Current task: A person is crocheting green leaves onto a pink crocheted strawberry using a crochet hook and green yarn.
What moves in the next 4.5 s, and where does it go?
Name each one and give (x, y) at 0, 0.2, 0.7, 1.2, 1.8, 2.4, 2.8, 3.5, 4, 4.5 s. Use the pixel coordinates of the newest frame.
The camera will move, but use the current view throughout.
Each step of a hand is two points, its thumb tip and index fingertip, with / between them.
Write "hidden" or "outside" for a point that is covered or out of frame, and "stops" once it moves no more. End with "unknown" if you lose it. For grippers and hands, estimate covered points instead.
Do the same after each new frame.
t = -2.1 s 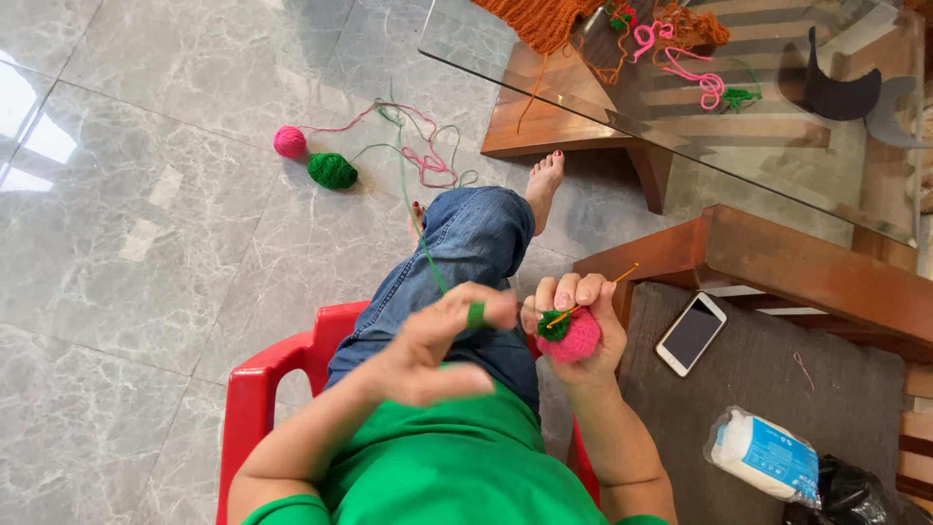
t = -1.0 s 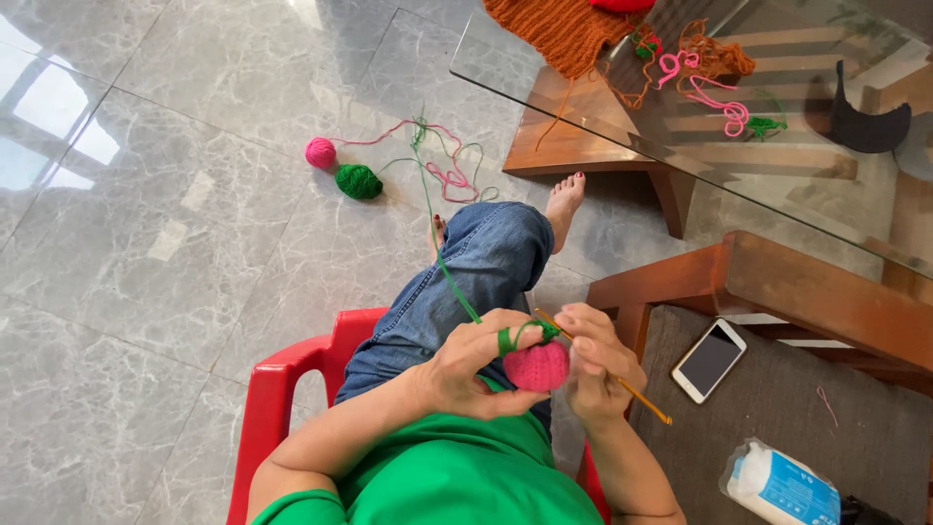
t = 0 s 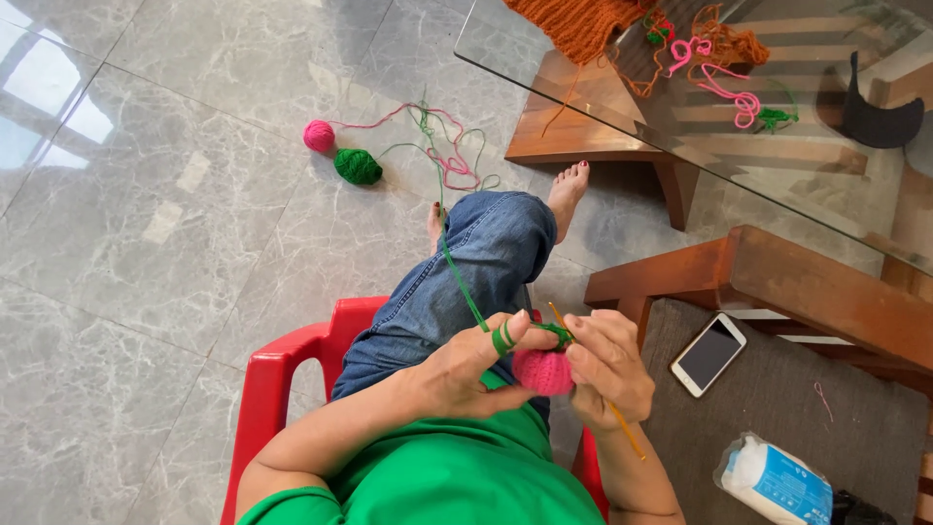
pink crocheted strawberry with green yarn leaves: (544, 369) (548, 377) (506, 389) (503, 384) (506, 386) (510, 377) (525, 377) (528, 371) (513, 406) (502, 396)
gold crochet hook: (598, 382) (609, 384) (615, 357) (627, 395) (628, 394) (595, 431) (584, 424) (583, 404) (615, 412) (624, 388)
left hand: (536, 389)/(523, 317) (537, 408)/(530, 295) (500, 418)/(532, 318) (490, 415)/(521, 325) (491, 409)/(519, 327) (499, 405)/(512, 325) (518, 392)/(524, 339) (525, 391)/(484, 265) (490, 431)/(511, 277) (488, 421)/(515, 279)
right hand: (581, 366)/(568, 355) (590, 380)/(587, 370) (626, 367)/(592, 366) (612, 413)/(577, 393) (614, 397)/(588, 386) (569, 415)/(560, 399) (565, 420)/(560, 395) (568, 409)/(573, 387) (612, 415)/(598, 400) (623, 396)/(597, 382)

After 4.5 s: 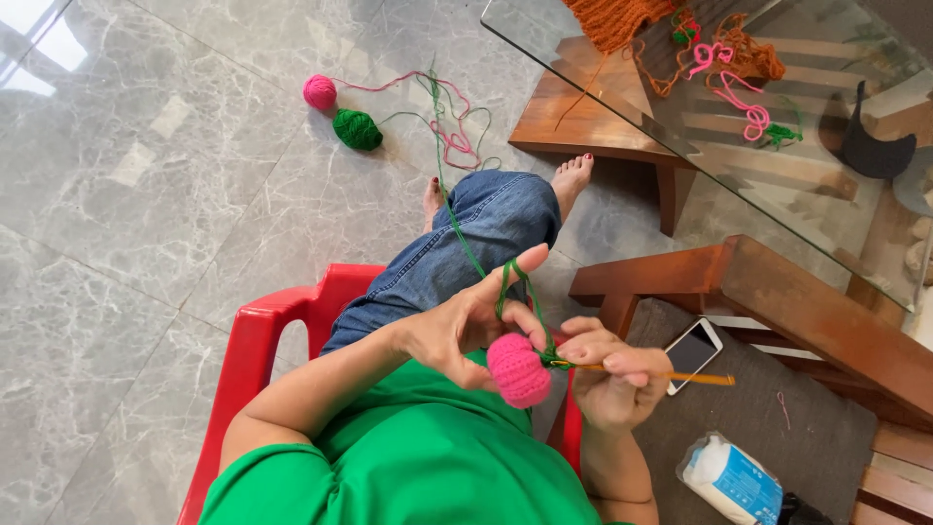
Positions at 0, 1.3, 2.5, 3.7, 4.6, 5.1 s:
pink crocheted strawberry with green yarn leaves: (519, 369) (559, 339) (559, 378) (523, 379) (521, 369) (528, 368)
gold crochet hook: (641, 372) (603, 372) (609, 350) (635, 372) (642, 352) (634, 351)
left hand: (502, 392)/(542, 254) (558, 368)/(505, 243) (540, 405)/(520, 237) (498, 408)/(551, 256) (504, 399)/(551, 270) (512, 401)/(552, 274)
right hand: (640, 379)/(613, 363) (579, 363)/(575, 349) (606, 354)/(601, 335) (634, 382)/(605, 365) (646, 360)/(618, 354) (636, 358)/(610, 353)

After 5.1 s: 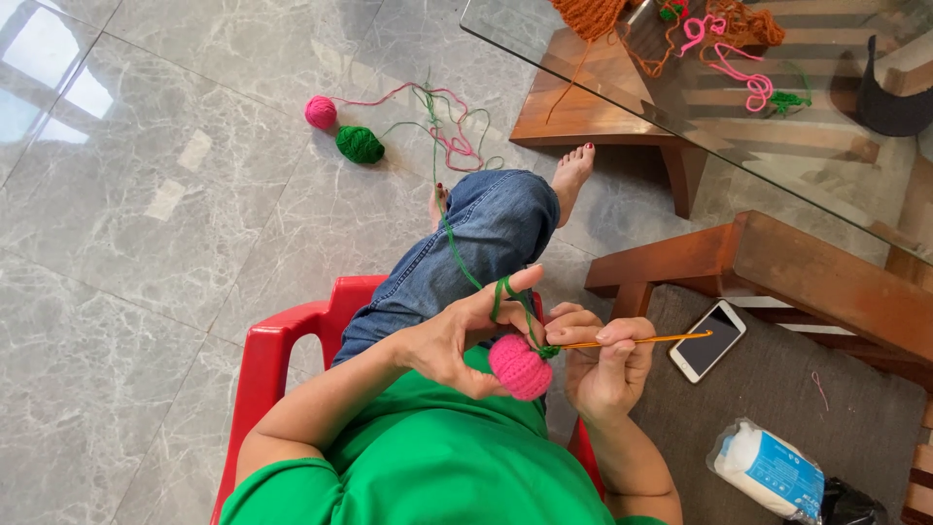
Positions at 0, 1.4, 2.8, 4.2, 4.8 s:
pink crocheted strawberry with green yarn leaves: (520, 366) (527, 366) (504, 362) (491, 354) (499, 352)
gold crochet hook: (630, 341) (596, 351) (630, 379) (631, 369) (606, 353)
left hand: (508, 400)/(537, 270) (510, 399)/(528, 242) (491, 393)/(522, 262) (467, 370)/(540, 285) (479, 372)/(536, 282)
right hand: (633, 348)/(606, 345) (584, 361)/(584, 352) (615, 381)/(608, 371) (623, 375)/(611, 370) (598, 360)/(593, 355)

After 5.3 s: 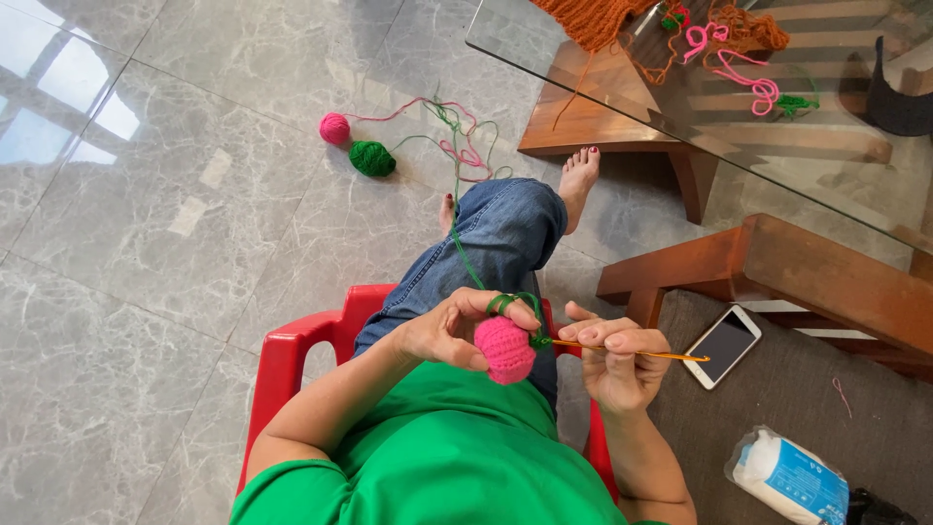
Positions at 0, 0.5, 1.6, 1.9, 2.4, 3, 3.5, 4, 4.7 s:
pink crocheted strawberry with green yarn leaves: (504, 350) (508, 352) (494, 343) (493, 339) (498, 339) (515, 250) (515, 257) (512, 262) (508, 258)
gold crochet hook: (624, 350) (619, 352) (609, 343) (614, 348) (606, 344) (550, 254) (554, 261) (559, 270) (551, 262)
left hand: (484, 368)/(524, 323) (490, 373)/(529, 329) (469, 329)/(533, 321) (466, 324)/(527, 316) (470, 334)/(525, 314) (506, 285)/(531, 274) (509, 288)/(516, 265) (517, 272)/(522, 257) (507, 265)/(506, 252)
right hand: (622, 354)/(614, 349) (614, 355)/(609, 347) (606, 349)/(602, 347) (608, 355)/(604, 355) (608, 350)/(605, 346) (554, 252)/(539, 247) (561, 256)/(545, 256) (552, 270)/(544, 271) (532, 263)/(529, 266)

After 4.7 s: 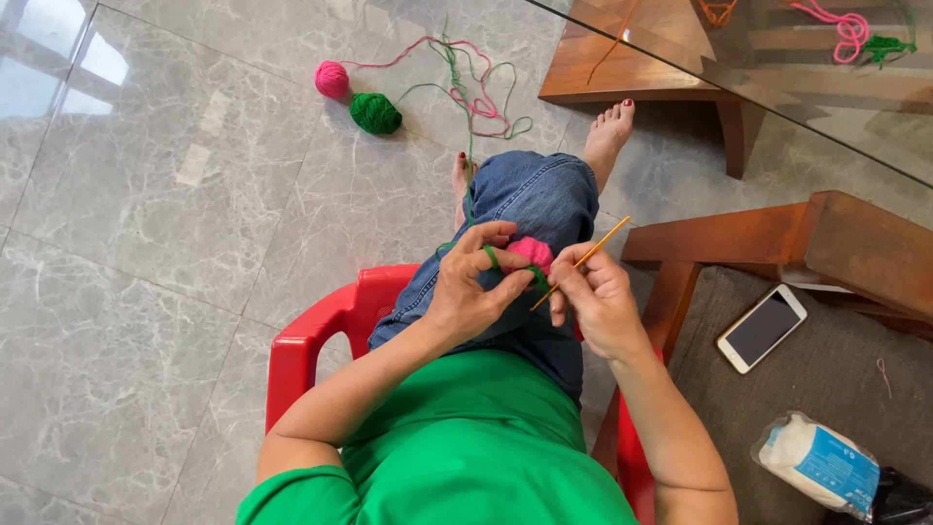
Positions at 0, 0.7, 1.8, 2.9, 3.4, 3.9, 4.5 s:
pink crocheted strawberry with green yarn leaves: (531, 261) (528, 258) (525, 260) (517, 255) (515, 255) (523, 254) (521, 292)
gold crochet hook: (580, 264) (561, 269) (560, 276) (549, 262) (548, 262) (574, 258) (579, 270)
left hand: (530, 272)/(529, 258) (518, 264)/(531, 264) (524, 283)/(520, 254) (497, 274)/(497, 260) (497, 291)/(475, 287) (517, 277)/(520, 257) (528, 324)/(518, 273)
right hand: (559, 265)/(554, 267) (546, 264)/(551, 258) (539, 276)/(540, 265) (529, 262)/(531, 235) (523, 263)/(528, 237) (568, 250)/(550, 243) (585, 264)/(559, 270)

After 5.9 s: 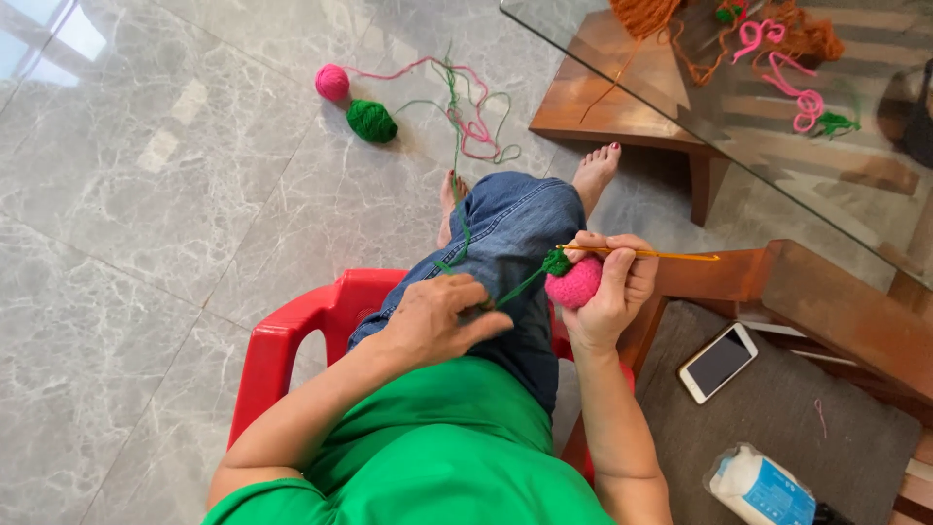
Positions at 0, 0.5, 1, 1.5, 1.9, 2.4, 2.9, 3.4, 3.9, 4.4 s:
pink crocheted strawberry with green yarn leaves: (571, 279) (605, 313) (608, 323) (586, 327) (588, 342) (570, 358) (550, 384) (520, 384) (530, 378) (572, 352)
gold crochet hook: (639, 252) (684, 293) (694, 328) (655, 335) (661, 329) (626, 363) (651, 339) (676, 368) (644, 336) (633, 348)
left hand: (507, 319)/(485, 310) (595, 347)/(555, 250) (604, 359)/(581, 271) (577, 350)/(571, 265) (586, 379)/(534, 234) (573, 396)/(534, 243) (536, 419)/(534, 230) (503, 419)/(546, 244) (517, 413)/(554, 256) (569, 396)/(553, 266)
right hand: (628, 249)/(611, 247) (679, 293)/(658, 286) (677, 322)/(664, 313) (627, 322)/(624, 313) (638, 320)/(643, 319) (601, 347)/(589, 350) (639, 341)/(637, 338) (657, 367)/(656, 364) (646, 338)/(640, 336) (612, 342)/(607, 341)

